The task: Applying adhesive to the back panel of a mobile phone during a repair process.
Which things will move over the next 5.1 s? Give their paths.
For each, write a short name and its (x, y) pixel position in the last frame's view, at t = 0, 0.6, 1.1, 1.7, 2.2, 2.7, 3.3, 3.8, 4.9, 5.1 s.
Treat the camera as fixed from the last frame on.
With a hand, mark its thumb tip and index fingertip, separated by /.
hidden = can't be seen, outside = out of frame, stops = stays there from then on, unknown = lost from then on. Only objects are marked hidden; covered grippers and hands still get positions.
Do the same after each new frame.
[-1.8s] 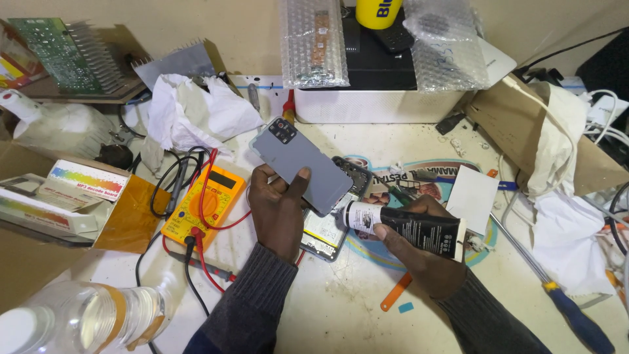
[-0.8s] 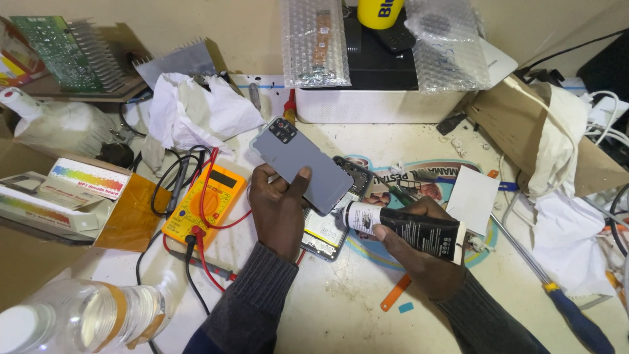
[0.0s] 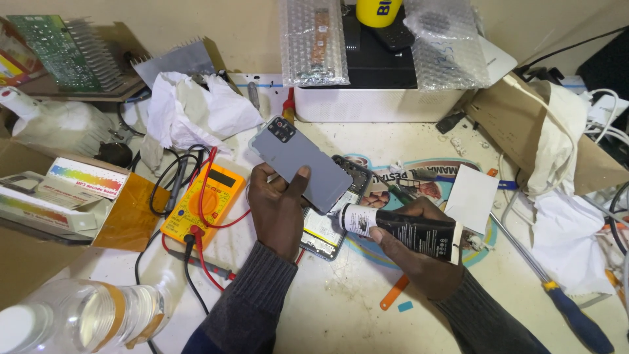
gray phone back panel: (301, 165) (301, 165) (296, 159) (327, 169) (319, 199) (319, 219) stops
black and white adhesive tube: (401, 230) (403, 228) (424, 213) (469, 200) (447, 210) (435, 200) (433, 202) stops
left hand: (306, 169)/(280, 173) (306, 168)/(282, 171) (291, 160)/(273, 131) (310, 169)/(291, 154) (332, 167)/(327, 174) (330, 191)/(332, 196) (330, 193)/(334, 198) (329, 192)/(331, 196) stops
right hand: (376, 230)/(390, 225) (377, 228)/(395, 226) (401, 212)/(409, 211) (441, 200)/(450, 200) (420, 204)/(434, 206) (419, 200)/(431, 202) (414, 199)/(426, 200) (410, 200)/(422, 200) stops

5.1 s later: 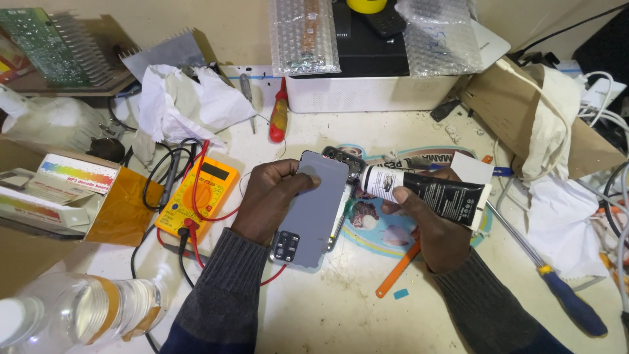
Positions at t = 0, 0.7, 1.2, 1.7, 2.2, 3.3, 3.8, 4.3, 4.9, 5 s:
gray phone back panel: (310, 209) (309, 210) (309, 209) (310, 210) (310, 210) (303, 136) (312, 141) (318, 128) (323, 132) (325, 133)
black and white adhesive tube: (424, 194) (423, 195) (422, 196) (420, 198) (423, 196) (433, 190) (362, 232) (393, 196) (436, 171) (435, 171)
left hand: (317, 181)/(318, 185) (318, 181)/(321, 184) (317, 180)/(319, 184) (318, 180)/(320, 185) (318, 180)/(319, 185) (286, 154)/(281, 141) (292, 155)/(293, 135) (292, 150)/(299, 138) (306, 147)/(311, 142) (306, 147)/(311, 142)
right hand: (401, 190)/(413, 189) (400, 193)/(411, 188) (397, 192)/(413, 190) (401, 192)/(416, 190) (405, 191)/(419, 190) (409, 183)/(425, 185) (355, 235)/(363, 206) (390, 187)/(394, 203) (406, 163)/(417, 170) (407, 163)/(414, 170)

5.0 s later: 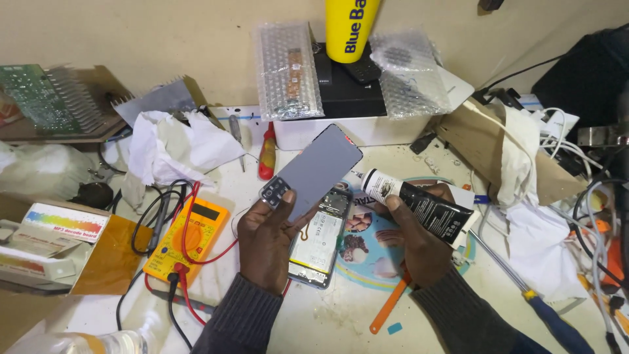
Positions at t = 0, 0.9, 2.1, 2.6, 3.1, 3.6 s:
black and white adhesive tube: (418, 206) (414, 209) (411, 209) (410, 209) stops

